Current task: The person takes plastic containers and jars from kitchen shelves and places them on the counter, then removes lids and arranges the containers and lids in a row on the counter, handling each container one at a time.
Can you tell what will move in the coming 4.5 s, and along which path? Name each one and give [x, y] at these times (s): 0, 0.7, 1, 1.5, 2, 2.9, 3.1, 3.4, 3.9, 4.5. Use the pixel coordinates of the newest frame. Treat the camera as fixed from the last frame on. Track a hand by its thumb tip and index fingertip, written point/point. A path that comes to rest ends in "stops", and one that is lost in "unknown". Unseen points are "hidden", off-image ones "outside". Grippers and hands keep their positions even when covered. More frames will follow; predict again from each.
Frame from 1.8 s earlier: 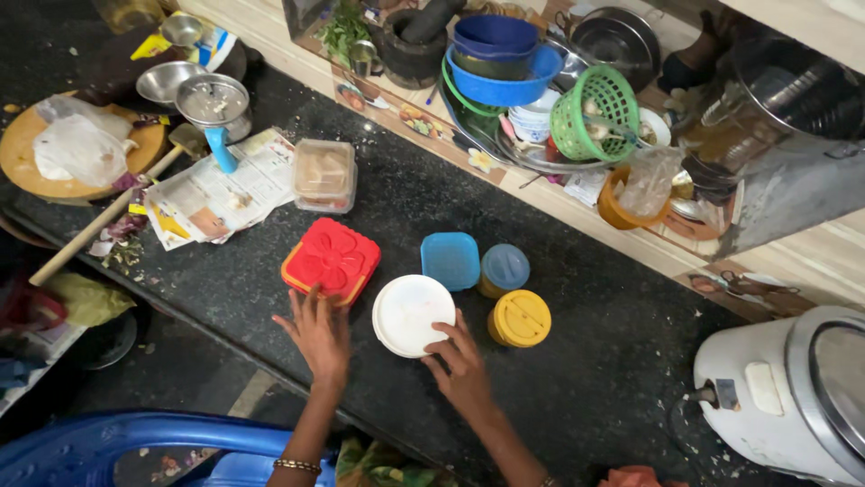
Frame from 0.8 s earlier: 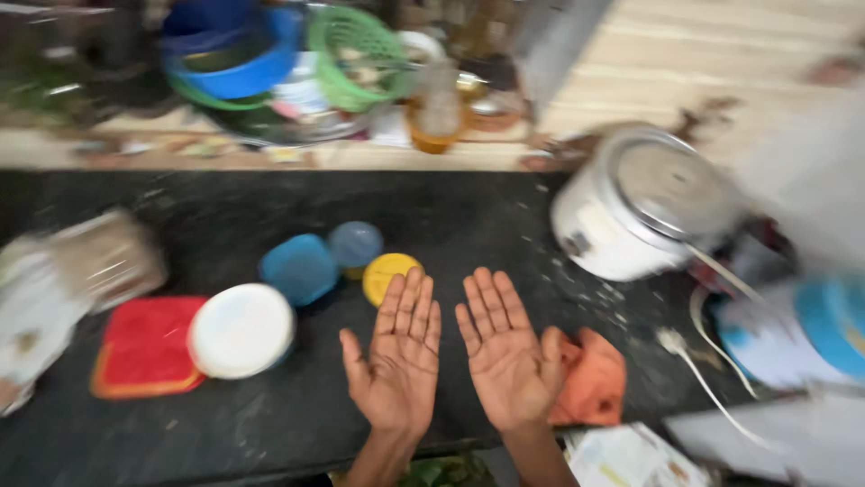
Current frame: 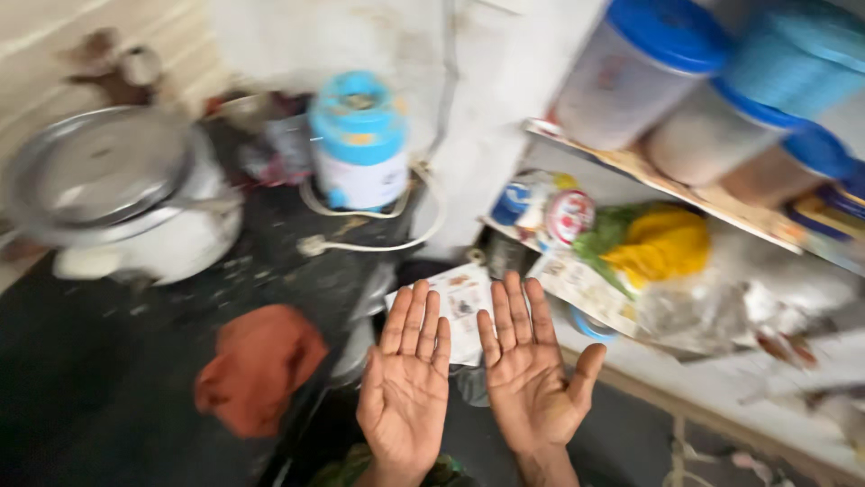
navy square box with flower lid and orange trim: [835, 210] [835, 210] [835, 210] [835, 210] [835, 210] [830, 196] [836, 196] [850, 231] [816, 250] [683, 265]
left hand: [370, 347]/[406, 290] [761, 271]/[795, 257] [784, 230]/[819, 226] [784, 180]/[813, 182] outside outside outside outside outside/[847, 189] [747, 247]/[712, 218]
right hand: [608, 342]/[529, 280] outside outside outside outside outside outside outside outside outside

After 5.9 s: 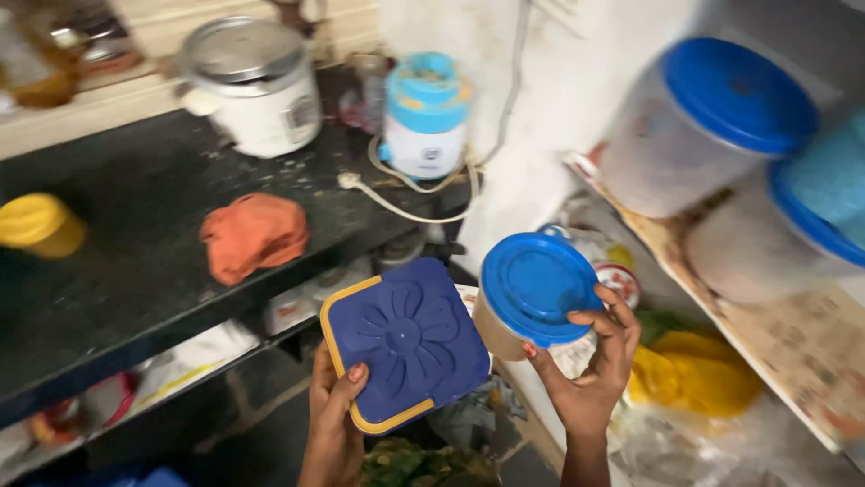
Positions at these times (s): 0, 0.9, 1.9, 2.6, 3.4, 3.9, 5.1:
navy square box with flower lid and orange trim: [403, 344] [21, 272] outside outside outside outside hidden
small blue-lidded jar with brown contents: [535, 295] [137, 146] [36, 142] [40, 166] [12, 162] outside hidden
left hand: [361, 365]/[353, 327] outside outside outside outside outside [343, 224]/[413, 209]
right hand: [524, 340]/[573, 313] [150, 180]/[158, 131] [58, 169]/[61, 137] [68, 195]/[67, 169] [53, 199]/[54, 168] [11, 127]/[12, 119] [530, 327]/[498, 256]

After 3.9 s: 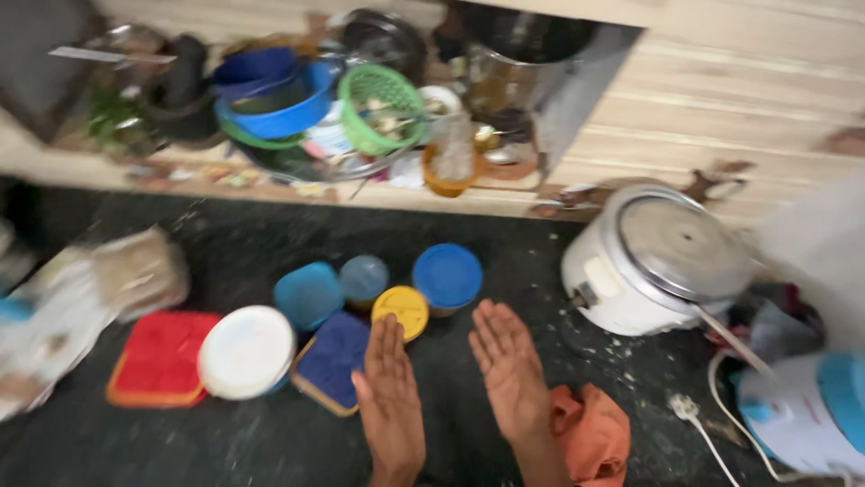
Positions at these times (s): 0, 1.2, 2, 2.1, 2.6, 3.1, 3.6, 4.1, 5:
left hand: [352, 371]/[380, 322] outside outside outside outside unknown
right hand: [523, 351]/[502, 310] outside unknown

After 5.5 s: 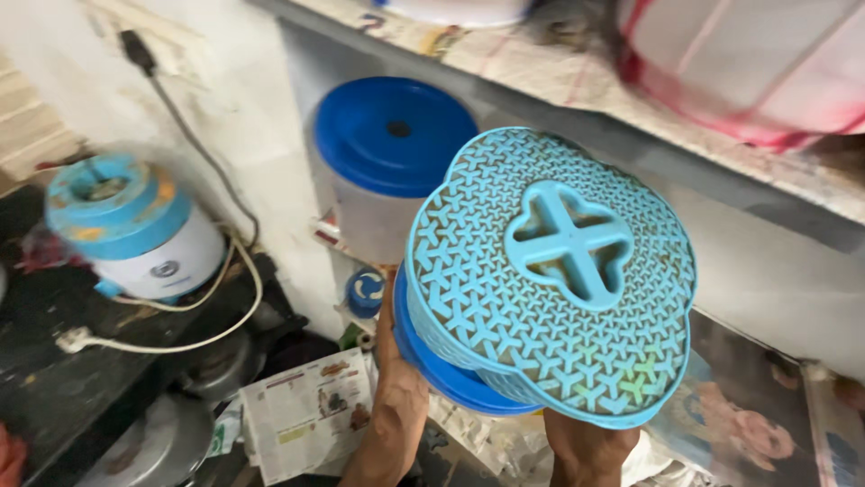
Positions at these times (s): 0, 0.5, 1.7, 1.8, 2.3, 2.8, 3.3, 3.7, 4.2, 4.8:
turquoise flower-shaped lidded basket: [551, 271] [238, 395] outside outside outside outside outside outside outside outside
medium clear container with blue lid: [459, 372] outside outside outside outside outside outside stops
left hand: [371, 406]/[395, 278] outside/[87, 475] outside outside outside outside outside outside outside outside
right hand: [637, 393]/[606, 325] [390, 441]/[362, 382] outside outside outside outside outside outside outside outside

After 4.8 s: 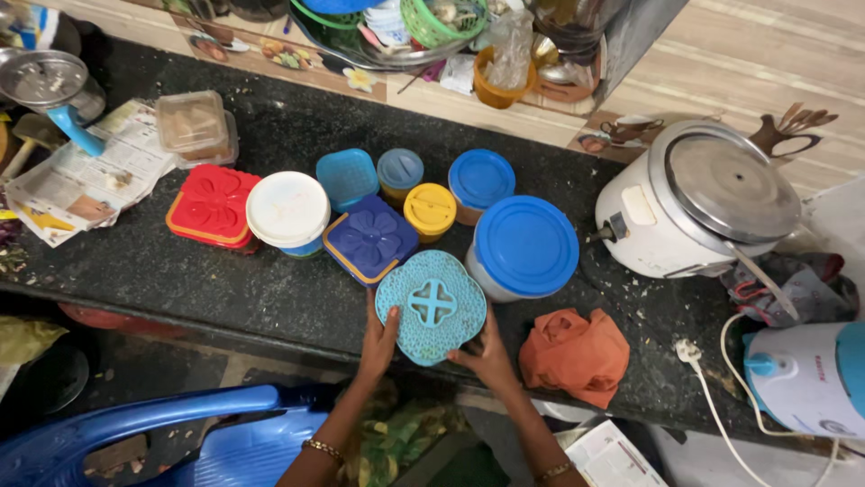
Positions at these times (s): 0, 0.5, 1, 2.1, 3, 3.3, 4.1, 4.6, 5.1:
turquoise flower-shaped lidded basket: [431, 307] [430, 300] [427, 277] [423, 261] stops
left hand: [395, 307]/[369, 286] [394, 293]/[374, 269] [389, 273]/[362, 256] [420, 301]/[436, 264] outside outside outside outside outside
right hand: [448, 353]/[483, 297] [439, 346]/[486, 297] [437, 323]/[475, 293] [510, 331]/[503, 303] outside outside outside outside outside

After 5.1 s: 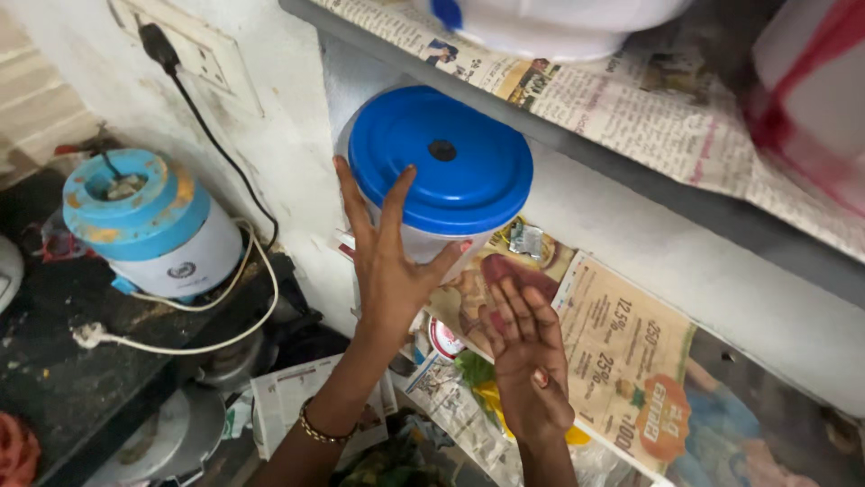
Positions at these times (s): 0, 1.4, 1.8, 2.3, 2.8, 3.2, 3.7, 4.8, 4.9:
large clear container with stickered blue lid: [438, 176] outside outside outside outside hidden hidden outside outside
left hand: [468, 243]/[413, 168] outside outside outside unknown
right hand: [535, 370]/[530, 287] outside/[80, 468] outside outside outside outside outside outside outside

